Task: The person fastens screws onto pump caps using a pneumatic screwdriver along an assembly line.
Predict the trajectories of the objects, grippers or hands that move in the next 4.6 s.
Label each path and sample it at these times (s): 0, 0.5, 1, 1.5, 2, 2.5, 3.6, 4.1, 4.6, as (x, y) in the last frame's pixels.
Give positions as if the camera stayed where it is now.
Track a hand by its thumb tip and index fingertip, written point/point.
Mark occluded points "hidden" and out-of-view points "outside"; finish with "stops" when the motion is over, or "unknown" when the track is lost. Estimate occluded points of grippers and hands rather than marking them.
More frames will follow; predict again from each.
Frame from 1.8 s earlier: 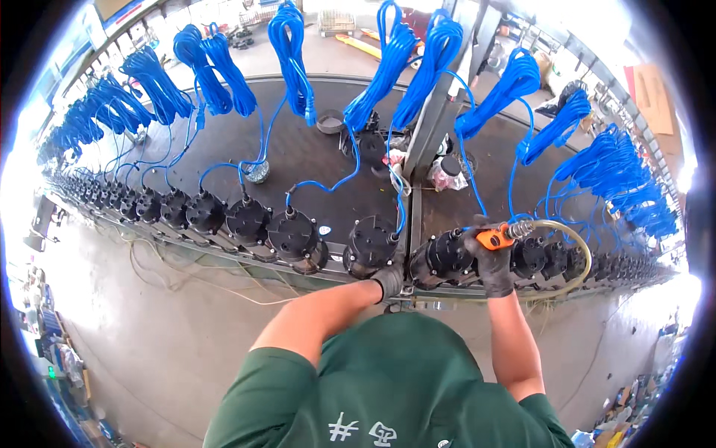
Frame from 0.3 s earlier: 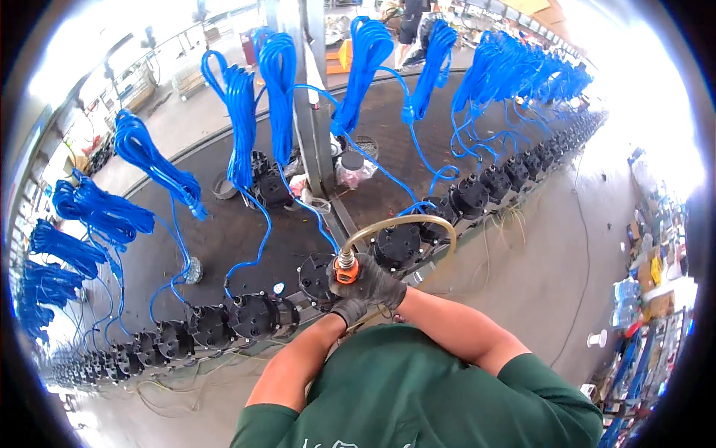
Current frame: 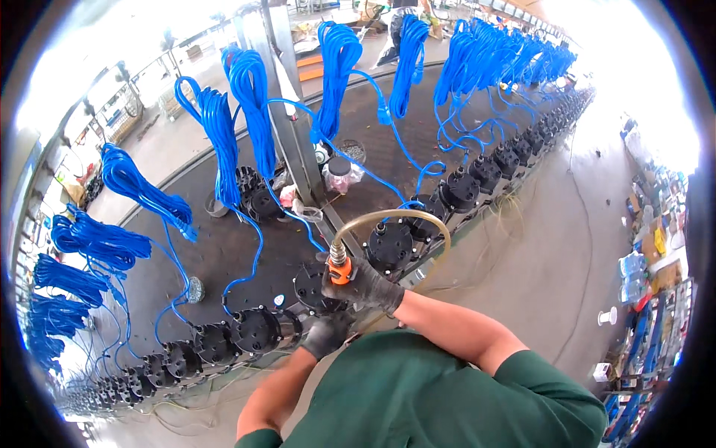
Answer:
orange pneumatic screwdriver: (340, 270) (349, 273) (348, 260) (353, 261) (356, 262) (342, 246) (330, 264) (330, 269) (333, 260)
steel pump with black cap: (317, 284) (327, 292) (330, 288) (338, 286) (340, 285) (336, 277) (322, 295) (320, 300) (332, 293)
left hand: (346, 326)/(350, 318) (336, 301)/(328, 265) (336, 290)/(329, 261) (340, 293)/(329, 265) (343, 294)/(330, 264) (339, 283)/(325, 257) (341, 296)/(327, 265) (337, 300)/(321, 268) (336, 291)/(322, 266)
right hand: (327, 292)/(322, 271) (332, 295)/(331, 279) (330, 283)/(330, 263) (336, 284)/(337, 265) (337, 284)/(339, 269) (328, 273)/(329, 257) (326, 289)/(312, 271) (331, 295)/(319, 280) (330, 291)/(314, 266)

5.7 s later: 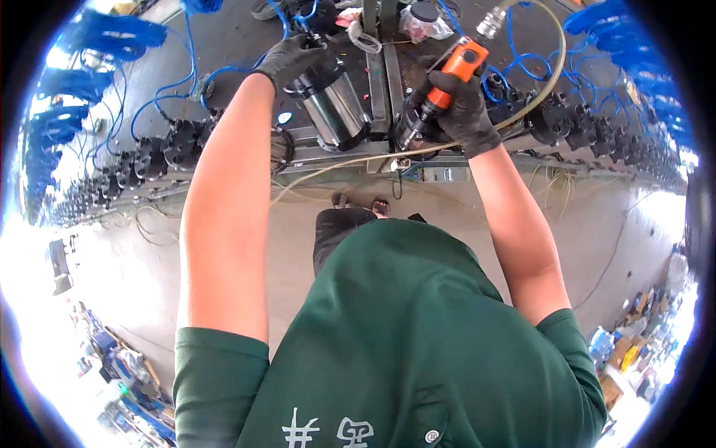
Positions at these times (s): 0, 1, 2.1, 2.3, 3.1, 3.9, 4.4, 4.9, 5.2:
orange pneumatic screwdriver: (456, 69) (460, 73) (311, 140) (319, 125) (310, 130) (341, 109) (335, 119) (338, 124) (331, 118)
steel pump with black cap: (327, 101) (347, 112) (343, 110) (346, 104) (338, 108) (342, 100) (333, 105) stops
left hand: (327, 54)/(320, 50) (359, 99)/(338, 80) (332, 89)/(334, 82) (328, 78)/(334, 79) (323, 81)/(329, 80) (314, 74)/(322, 79) (306, 86)/(323, 84) (316, 82)/(323, 82) (308, 83)/(324, 81)
right hand: (438, 78)/(427, 64) (435, 83)/(425, 73) (315, 172)/(292, 142) (315, 113)/(302, 115) (307, 123)/(299, 123) (330, 133)/(320, 103) (332, 122)/(318, 105) (331, 145)/(319, 114) (325, 132)/(313, 106)

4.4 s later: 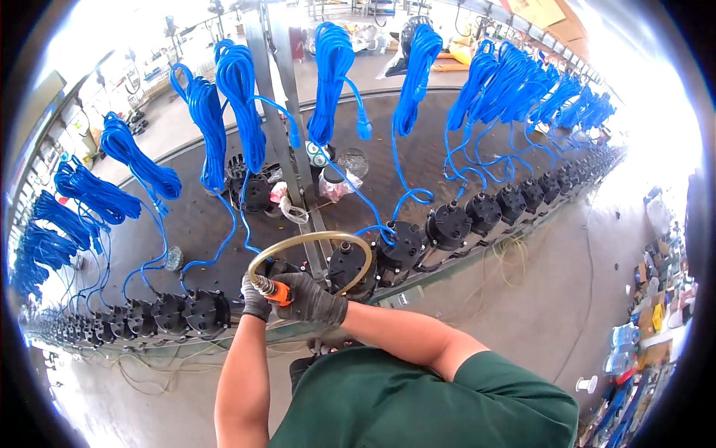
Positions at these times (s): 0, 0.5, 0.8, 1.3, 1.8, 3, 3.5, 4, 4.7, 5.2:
orange pneumatic screwdriver: (279, 293) (281, 298) (275, 294) (267, 293) (267, 294) (320, 282) (342, 271) (379, 241) (372, 242) (372, 242)
steel pump with black cap: (280, 274) (284, 277) (282, 275) (279, 275) (279, 274) (293, 280) (298, 284) (294, 255) (290, 251) (295, 283)
left hand: (256, 262)/(268, 258) (262, 259)/(267, 258) (256, 260)/(268, 256) (259, 260)/(267, 255) (265, 264)/(265, 256) (298, 263)/(290, 261) (300, 266)/(289, 257) (287, 214)/(281, 210) (288, 203)/(281, 205) (299, 263)/(285, 258)
right hand: (277, 297)/(265, 284) (279, 314)/(266, 292) (273, 306)/(261, 287) (268, 291)/(257, 290) (266, 294)/(256, 289) (312, 283)/(313, 273) (309, 281)/(312, 257) (367, 240)/(359, 238) (355, 246)/(355, 238) (357, 246)/(356, 243)

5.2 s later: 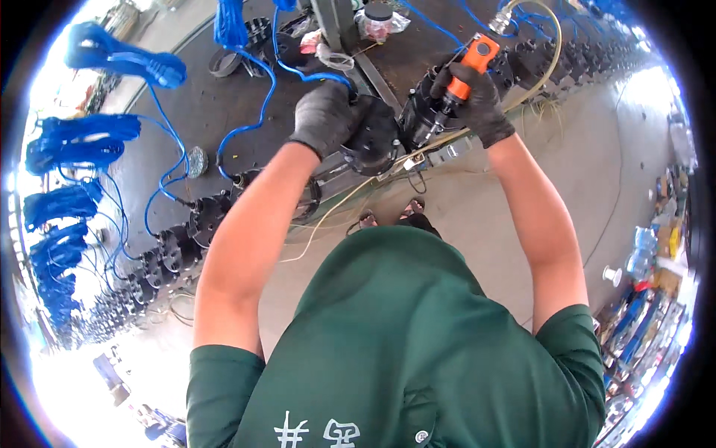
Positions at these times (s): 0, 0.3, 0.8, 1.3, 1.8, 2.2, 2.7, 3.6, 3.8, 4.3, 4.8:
orange pneumatic screwdriver: (471, 67) (473, 77) (392, 136) (394, 126) (395, 128) (380, 123) (363, 138) (361, 122) (363, 132) (359, 122) (378, 127)
steel pump with black cap: (367, 132) (377, 133) (376, 127) (378, 127) (374, 134) (368, 133) (354, 143) hidden hidden hidden hidden
left hand: (370, 106)/(346, 105) (373, 106)/(355, 112) (372, 123)/(358, 103) (372, 113)/(372, 94) (359, 106)/(367, 99) (347, 97)/(362, 96) (342, 105)/(361, 107) (332, 124)/(332, 93) (393, 138)/(350, 79) (374, 137)/(356, 90) (386, 142)/(369, 94)
right hand: (455, 71)/(448, 70) (451, 85)/(438, 68) (363, 171)/(353, 122) (359, 160)/(351, 125) (363, 162)/(352, 132) (356, 151)/(350, 121) (343, 165)/(338, 142) (343, 142)/(336, 123) (356, 127)/(335, 118) (340, 148)/(333, 111) (349, 159)/(346, 120)

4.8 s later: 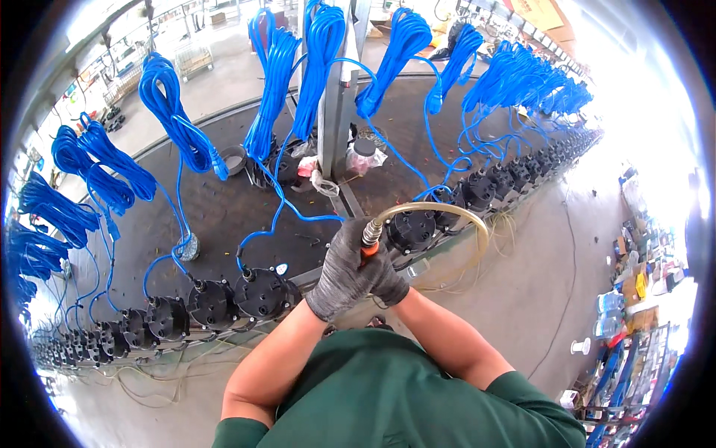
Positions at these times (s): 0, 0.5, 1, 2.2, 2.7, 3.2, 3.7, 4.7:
orange pneumatic screwdriver: (369, 246) (361, 255) (361, 252) (372, 240) (371, 245) (371, 237) (379, 230) (371, 245)
left hand: (376, 257)/(370, 223) (380, 261)/(368, 232) (383, 251)/(365, 229) (377, 252)/(373, 217) (378, 260)/(376, 224) (360, 255)/(346, 225) (357, 278)/(350, 241) (358, 272)/(352, 240)
right hand: (343, 269)/(343, 240) (341, 274)/(338, 243) (338, 269)/(337, 241) (341, 264)/(342, 234) (345, 258)/(346, 232) (346, 263)/(346, 236) (351, 256)/(354, 241) (365, 249)/(356, 237)

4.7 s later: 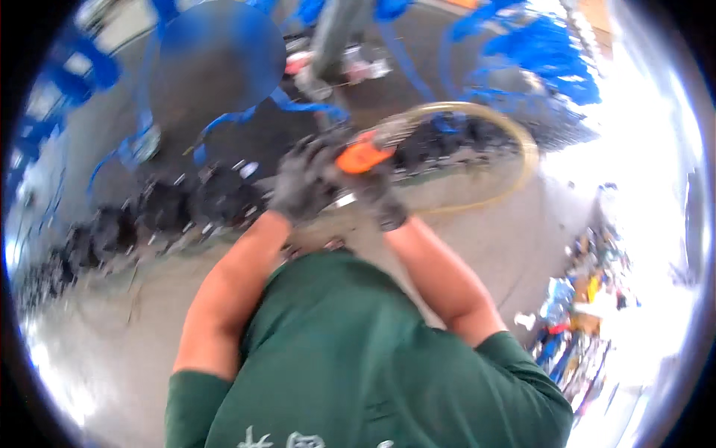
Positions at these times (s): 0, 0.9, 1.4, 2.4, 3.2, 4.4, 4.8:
orange pneumatic screwdriver: (364, 155) (326, 143) (346, 149) (349, 157) stops
steel pump with black cap: (333, 174) (388, 153) (388, 153) hidden (332, 178) stops
left hand: (340, 184)/(339, 146) (322, 143)/(317, 111) (356, 164)/(355, 120) (362, 163)/(359, 128) (345, 176)/(341, 149) (348, 170)/(346, 149) (344, 183)/(343, 147)
right hand: (356, 158)/(347, 143) (311, 152)/(316, 122) (346, 141)/(330, 116) (343, 155)/(328, 127) (322, 176)/(326, 160) stops

